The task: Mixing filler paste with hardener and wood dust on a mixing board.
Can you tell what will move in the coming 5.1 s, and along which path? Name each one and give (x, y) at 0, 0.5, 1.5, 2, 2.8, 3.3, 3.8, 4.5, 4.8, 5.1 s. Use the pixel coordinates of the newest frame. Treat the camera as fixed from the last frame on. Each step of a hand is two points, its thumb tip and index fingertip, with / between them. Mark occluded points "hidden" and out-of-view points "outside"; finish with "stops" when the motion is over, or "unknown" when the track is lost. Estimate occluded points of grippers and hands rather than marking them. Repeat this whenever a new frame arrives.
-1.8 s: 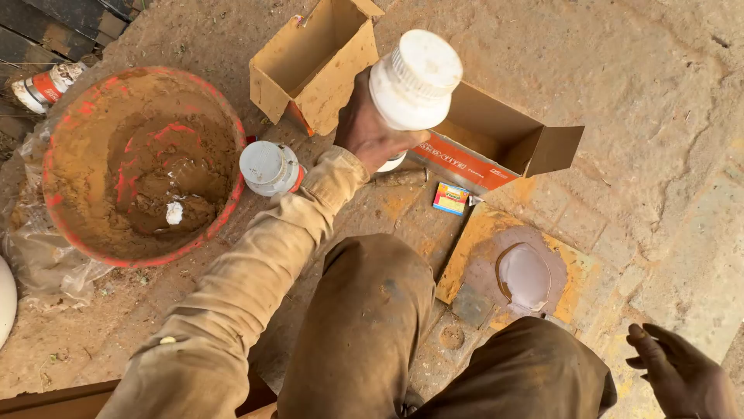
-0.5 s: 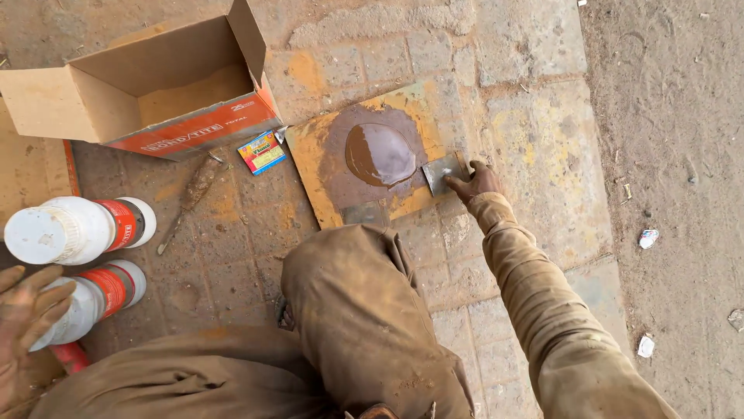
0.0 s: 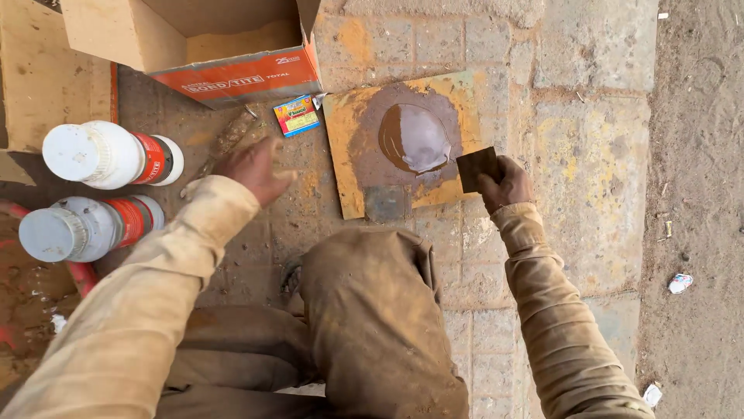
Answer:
small square metal scraper: (477, 169) (482, 163) (427, 162) (405, 156) (420, 144) (413, 129) (420, 147) (409, 141) (404, 150) (435, 150)
paste-crusted flat metal scraper: (386, 203) (404, 206) (252, 159) (123, 297) (146, 288) (149, 288) (147, 286) (154, 286) (157, 289) (156, 281)
left hand: (293, 177)/(277, 147) (387, 213)/(391, 181) (192, 177)/(178, 177) (91, 319)/(85, 313) (98, 311)/(87, 297) (102, 309)/(91, 295) (104, 310)/(99, 296) (107, 309)/(102, 296) (108, 308)/(104, 295) (105, 306)/(98, 297)
right hand: (478, 176)/(486, 168) (486, 170)/(491, 164) (431, 156)/(422, 155) (410, 156)/(402, 156) (424, 148)/(418, 151) (412, 136)/(405, 135) (428, 146)/(424, 150) (415, 132)/(409, 134) (411, 159)/(401, 162) (444, 150)/(446, 159)

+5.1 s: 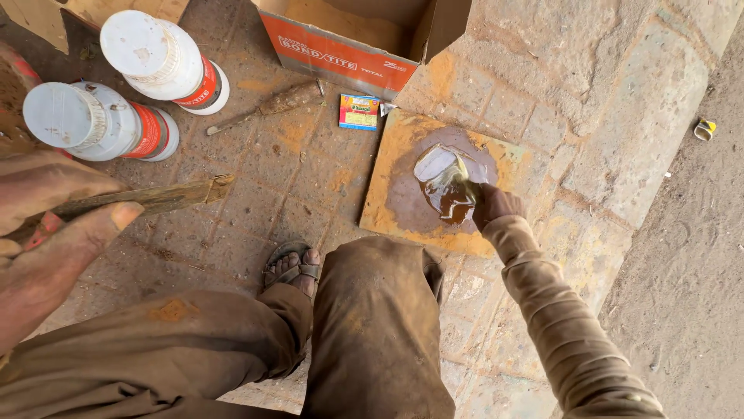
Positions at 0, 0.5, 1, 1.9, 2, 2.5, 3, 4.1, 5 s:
small square metal scraper: (462, 185) (475, 162) (433, 190) (463, 190) (442, 209) (456, 183) (436, 185) (449, 174) (445, 173)
paste-crusted flat metal scraper: (145, 198) (166, 194) (172, 201) (166, 201) (165, 202) (172, 200) (171, 205) (155, 193) (155, 198)
left hand: (128, 214)/(121, 200) (150, 209)/(146, 188) (160, 210)/(153, 188) (143, 215)/(136, 197) (146, 213)/(140, 197) (147, 213)/(144, 198) (142, 213)/(135, 196) (131, 214)/(128, 195) (137, 210)/(129, 194)
right hand: (471, 189)/(467, 197) (470, 175)/(469, 169) (444, 190)/(431, 187) (456, 195)/(452, 196) (456, 197)/(451, 196) (456, 192)/(449, 184) (444, 178)/(433, 178) (458, 180)/(444, 177) (460, 178)/(450, 176)

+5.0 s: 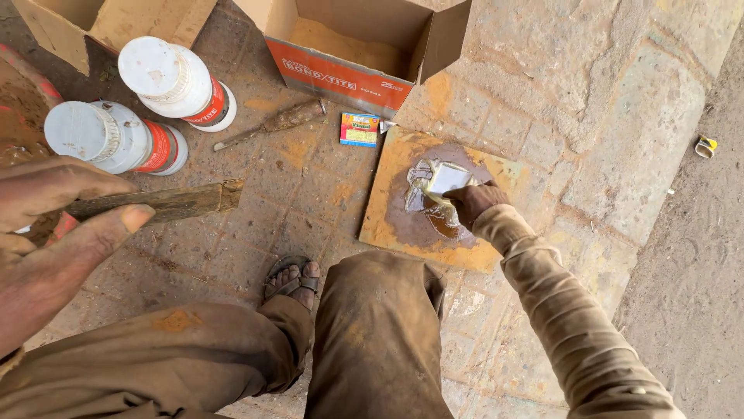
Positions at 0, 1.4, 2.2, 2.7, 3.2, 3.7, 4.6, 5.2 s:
small square metal scraper: (448, 180) (470, 206) (440, 222) (412, 184) (450, 193) (437, 184) (458, 189) (455, 193)
left hand: (146, 214)/(139, 199) (126, 224)/(121, 204) (158, 210)/(157, 191) (138, 221)/(129, 196) (133, 219)/(124, 192) (141, 210)/(136, 187) (140, 219)/(135, 194) (139, 218)/(134, 198)
right hand: (462, 185)/(452, 183) (476, 212)/(467, 206) (465, 215)/(457, 211) (414, 173)/(407, 168) (467, 205)/(447, 204) (441, 190)/(432, 186) (465, 191)/(455, 190) (470, 196)/(458, 190)

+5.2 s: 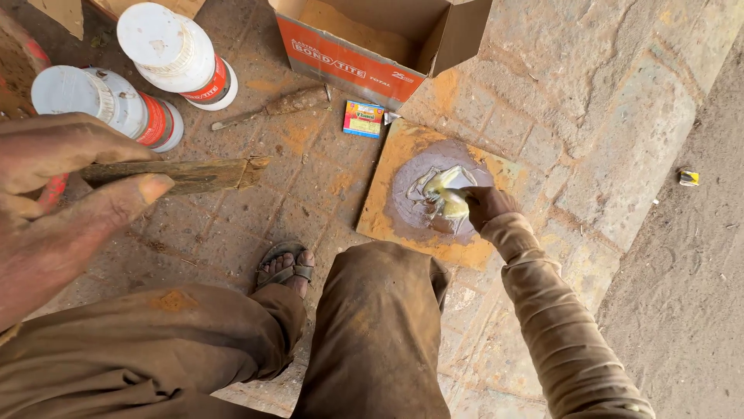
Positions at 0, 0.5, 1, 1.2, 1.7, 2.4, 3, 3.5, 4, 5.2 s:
small square metal scraper: (458, 193) (441, 197) (425, 202) (453, 179) (431, 172) (436, 187) (459, 187) (467, 170) (482, 162) (497, 163)
paste-crusted flat metal scraper: (180, 176) (174, 170) (182, 172) (175, 168) (186, 172) (175, 180) (175, 177) (171, 172) (161, 173) (163, 182)
left hand: (166, 188)/(159, 166) (162, 188)/(157, 164) (169, 184)/(162, 166) (167, 181)/(160, 162) (169, 188)/(165, 172) (165, 189)/(164, 170) (160, 191)/(156, 171) (155, 188)/(149, 168) (146, 189)/(140, 175) (152, 200)/(139, 174)
right hand: (473, 197)/(461, 190) (454, 209)/(443, 196) (440, 201)/(428, 196) (446, 193)/(436, 189) (439, 180)/(431, 172) (454, 209)/(440, 204) (470, 194)/(462, 191) (468, 191)/(456, 186) (495, 164)/(483, 159) (503, 169)/(498, 163)

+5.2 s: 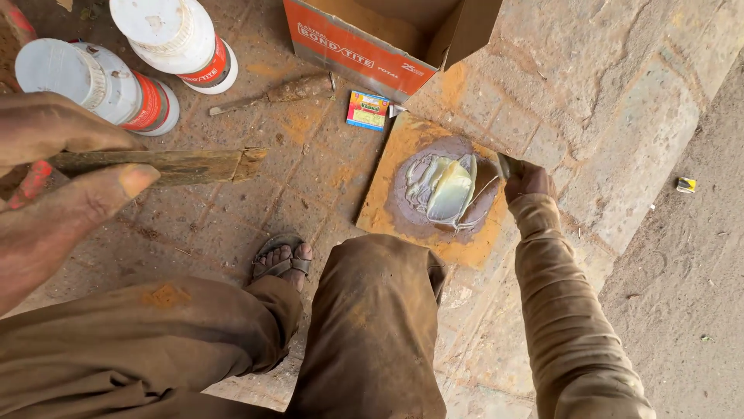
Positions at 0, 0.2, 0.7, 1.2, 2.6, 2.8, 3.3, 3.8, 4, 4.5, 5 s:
small square metal scraper: (506, 166) (503, 161) (435, 217) (465, 206) (486, 155) (451, 152) (408, 202) (468, 181) (429, 215) (427, 188) (435, 189)
paste-crusted flat metal scraper: (163, 165) (159, 164) (175, 153) (153, 146) (157, 174) (156, 170) (159, 164) (153, 160) (154, 159) (161, 147) (149, 159)
left hand: (150, 184)/(137, 155) (147, 178)/(134, 152) (161, 163)/(153, 149) (155, 167)/(152, 148) (137, 188)/(135, 166) (138, 183)/(133, 160) (130, 174)/(122, 141) (133, 171)/(134, 147) (142, 168)/(142, 144) (144, 168)/(144, 153) (123, 172)/(121, 138)
right hand: (511, 172)/(506, 167) (498, 160)/(499, 156) (450, 216)/(440, 208) (471, 217)/(464, 208) (490, 163)/(485, 155) (464, 158)/(453, 150) (432, 203)/(407, 196) (477, 188)/(467, 178) (432, 237)/(430, 222) (441, 193)/(430, 182) (452, 200)/(432, 189)

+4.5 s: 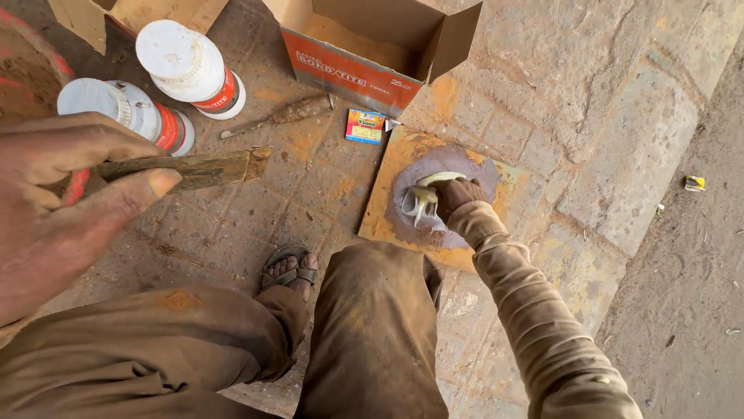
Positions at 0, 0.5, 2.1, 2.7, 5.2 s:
small square metal scraper: (427, 196) (434, 196) (460, 188) (459, 196) (479, 169)
paste-crusted flat metal scraper: (188, 168) (179, 179) (155, 160) (145, 169) hidden
left hand: (175, 186)/(175, 174) (159, 190)/(156, 164) (136, 171)/(131, 155) (143, 179)/(152, 167) unknown
right hand: (441, 199)/(429, 190) (452, 205)/(432, 196) (467, 197)/(448, 186) (453, 195)/(454, 196) (473, 181)/(463, 176)

